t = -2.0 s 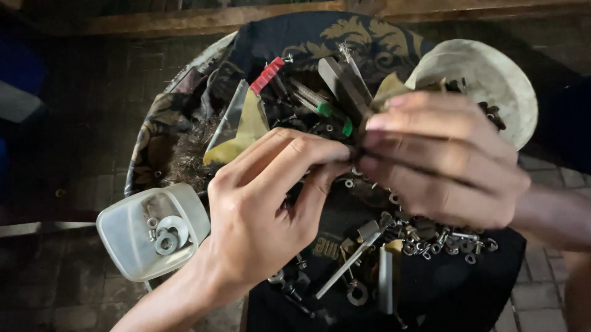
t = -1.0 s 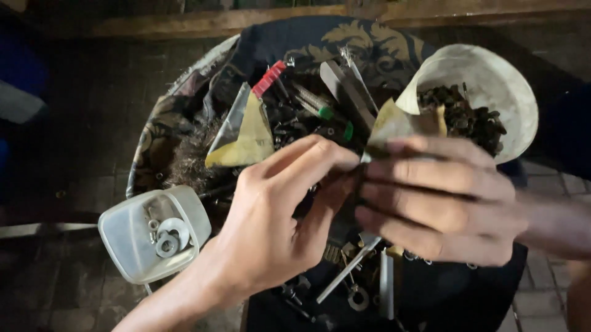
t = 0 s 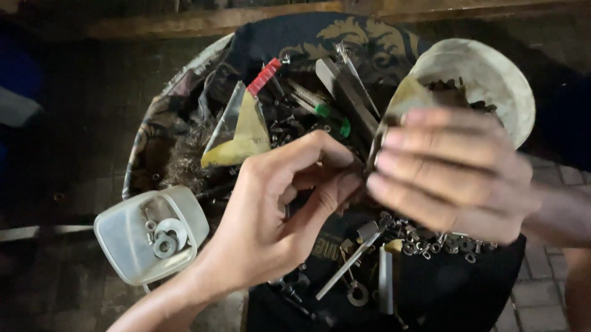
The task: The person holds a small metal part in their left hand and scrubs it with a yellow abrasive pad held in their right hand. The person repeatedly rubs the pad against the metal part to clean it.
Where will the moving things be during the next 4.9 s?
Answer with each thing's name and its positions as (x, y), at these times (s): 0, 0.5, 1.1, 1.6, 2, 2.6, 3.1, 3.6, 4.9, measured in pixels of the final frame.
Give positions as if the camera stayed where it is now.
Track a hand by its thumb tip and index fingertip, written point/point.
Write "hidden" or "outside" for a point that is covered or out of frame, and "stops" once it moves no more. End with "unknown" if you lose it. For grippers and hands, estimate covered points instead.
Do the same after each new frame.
yellow abrasive pad: (404, 103) (393, 111) (396, 121) (396, 117) (397, 133) (394, 104) (390, 119) (401, 131) (391, 105)
left hand: (357, 179)/(363, 185) (337, 187)/(363, 178) (328, 169)/(355, 170) (335, 156)/(350, 164) (333, 160)/(354, 167) (342, 159)/(354, 167) (334, 158)/(352, 169) stops
right hand: (365, 188)/(372, 199) (378, 191)/(388, 194) (374, 208)/(377, 202) (375, 206)/(384, 197) (363, 199)/(370, 199) (382, 203)/(374, 185) (365, 197)/(376, 191) (361, 193)/(367, 199) (391, 138)/(397, 145)

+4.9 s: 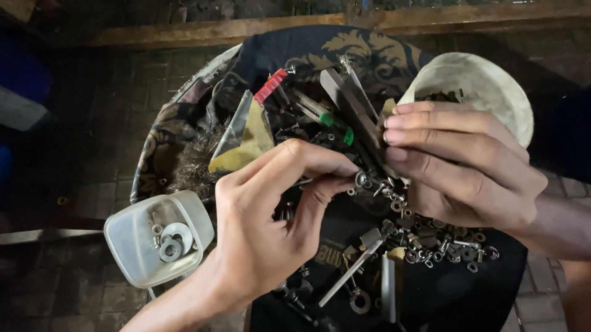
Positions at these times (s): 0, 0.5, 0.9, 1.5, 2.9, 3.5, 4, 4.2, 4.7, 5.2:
yellow abrasive pad: (388, 114) (393, 101) (390, 111) (391, 138) (375, 120) (391, 127) (398, 147) (399, 145) (399, 146) (402, 121)
left hand: (336, 165)/(349, 172) (333, 163)/(345, 169) (328, 169)/(345, 173) (315, 180)/(347, 178) (339, 168)/(347, 174) (331, 173)/(345, 179) (332, 180)/(356, 186) (325, 194)/(364, 192) (339, 192)/(365, 191) (333, 185)/(358, 181)
right hand: (388, 146)/(394, 151) (367, 190)/(364, 185) (359, 191)/(370, 206) (359, 210)/(363, 219) (390, 133)/(387, 142) (356, 206)/(364, 213) (359, 219)/(371, 231) (359, 202)/(370, 220) (364, 206)/(366, 224) (365, 205)/(375, 215)

